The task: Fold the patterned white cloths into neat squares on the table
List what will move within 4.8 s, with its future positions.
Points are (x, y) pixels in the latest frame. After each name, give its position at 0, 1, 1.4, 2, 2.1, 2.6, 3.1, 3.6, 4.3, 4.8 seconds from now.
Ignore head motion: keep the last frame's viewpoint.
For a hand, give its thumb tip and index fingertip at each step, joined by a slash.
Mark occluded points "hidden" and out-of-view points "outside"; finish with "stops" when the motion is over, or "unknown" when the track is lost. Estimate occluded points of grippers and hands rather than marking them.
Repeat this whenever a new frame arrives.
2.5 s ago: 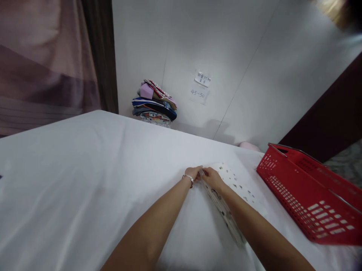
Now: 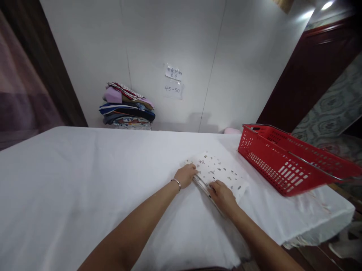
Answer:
folded white patterned cloth: (216, 175) (217, 177) (216, 177) (217, 177) (213, 175) (220, 170) (173, 209) (173, 208) (179, 203) (178, 205)
left hand: (194, 174)/(199, 173) (191, 175)/(198, 172) (190, 170)/(199, 169) (190, 171)/(198, 169) (188, 172)/(198, 168) (189, 177)/(193, 164) (151, 171)/(155, 167) (184, 168)/(183, 162) (200, 169)/(198, 166) (200, 169)/(197, 167)
right hand: (210, 188)/(209, 189) (222, 209)/(215, 194) (238, 219)/(220, 202) (232, 204)/(226, 189) (234, 198)/(229, 182) (239, 163)/(239, 146) (211, 170)/(208, 158) (200, 172)/(197, 167) (200, 170)/(198, 172) (201, 171)/(197, 171)

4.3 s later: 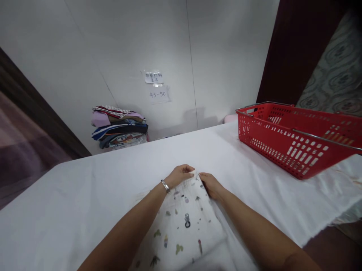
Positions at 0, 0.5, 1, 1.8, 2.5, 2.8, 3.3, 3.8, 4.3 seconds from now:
folded white patterned cloth: (178, 220) (178, 222) (174, 222) (172, 224) (152, 155) (168, 186) (168, 190) (169, 187) (169, 190)
left hand: (195, 175)/(194, 172) (196, 175)/(194, 172) (176, 188)/(175, 188) (160, 198)/(162, 195) (127, 161)/(128, 152) (152, 206)/(159, 201) (157, 219)/(159, 210) (164, 205)/(165, 207) (153, 212)/(157, 209)
right hand: (196, 177)/(195, 178) (196, 178)/(193, 178) (196, 180)/(193, 174) (189, 175)/(188, 167) (185, 143)/(180, 125) (203, 188)/(190, 185) (205, 199)/(193, 195) (188, 196)/(186, 197) (193, 200)/(187, 199)

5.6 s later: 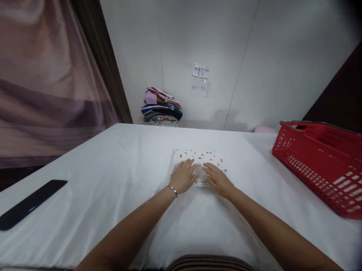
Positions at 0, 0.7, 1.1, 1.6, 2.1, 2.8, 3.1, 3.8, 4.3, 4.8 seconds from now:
left hand: (197, 177)/(198, 167) (196, 181)/(196, 172) (187, 169)/(184, 162) (179, 166)/(172, 163) (180, 169)/(172, 162) (181, 177)/(180, 170) (186, 182)/(189, 183) (182, 188)/(189, 182) (179, 187)/(188, 182) (208, 193)/(210, 174)
right hand: (208, 179)/(203, 171) (207, 176)/(207, 167) (212, 167)/(213, 159) (222, 172)/(228, 165) (224, 175)/(227, 170) (223, 181)/(220, 174) (212, 184)/(207, 182) (222, 192)/(212, 186) (232, 192)/(219, 186) (238, 182)/(223, 175)

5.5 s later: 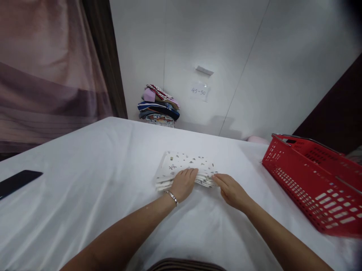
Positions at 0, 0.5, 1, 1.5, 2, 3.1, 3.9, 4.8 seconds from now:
folded white patterned cloth: (188, 169) (186, 168) (185, 169) (190, 167) (193, 196) (187, 195) stops
left hand: (192, 179)/(198, 171) (193, 178)/(197, 172) (180, 181)/(188, 171) (160, 172)/(167, 160) (161, 154)/(159, 142) (177, 167)/(178, 169) (177, 167)/(177, 171) (182, 165)/(182, 168)
right hand: (226, 188)/(212, 176) (206, 186)/(202, 173) (215, 177)/(209, 165) (220, 167)/(214, 156) (233, 163)/(229, 147) (204, 171)/(199, 170) (204, 171)/(200, 172) (202, 168)/(199, 169)

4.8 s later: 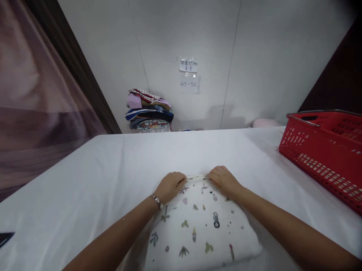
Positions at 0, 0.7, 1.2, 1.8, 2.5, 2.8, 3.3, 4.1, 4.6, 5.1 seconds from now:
left hand: (186, 181)/(187, 184) (188, 179)/(188, 181) (188, 180)/(189, 182) (192, 174)/(190, 179) (194, 180)/(193, 180) (193, 180)/(192, 179) (192, 176)/(190, 179) (168, 184)/(167, 183) (166, 180)/(167, 182) (159, 178)/(157, 187)

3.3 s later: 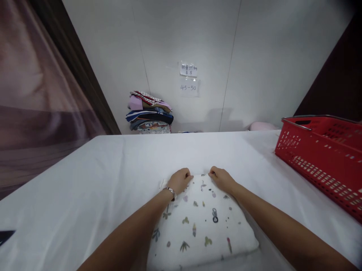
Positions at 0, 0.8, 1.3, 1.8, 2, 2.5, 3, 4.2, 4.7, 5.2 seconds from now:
left hand: (192, 176)/(190, 178) (169, 183)/(168, 182) (167, 179)/(167, 181) (161, 177)/(158, 186) (168, 185)/(161, 190) (164, 184)/(162, 189) (166, 184)/(162, 189) (187, 197)/(181, 179) (172, 181)/(167, 174) (173, 179)/(164, 178)
right hand: (211, 173)/(211, 176) (210, 175)/(209, 179) (209, 176)/(209, 179) (209, 176)/(209, 179) (209, 177)/(209, 179) (208, 177)/(209, 179) (182, 200)/(179, 183) (211, 186)/(211, 172) (226, 177)/(226, 172) (218, 174)/(221, 176)

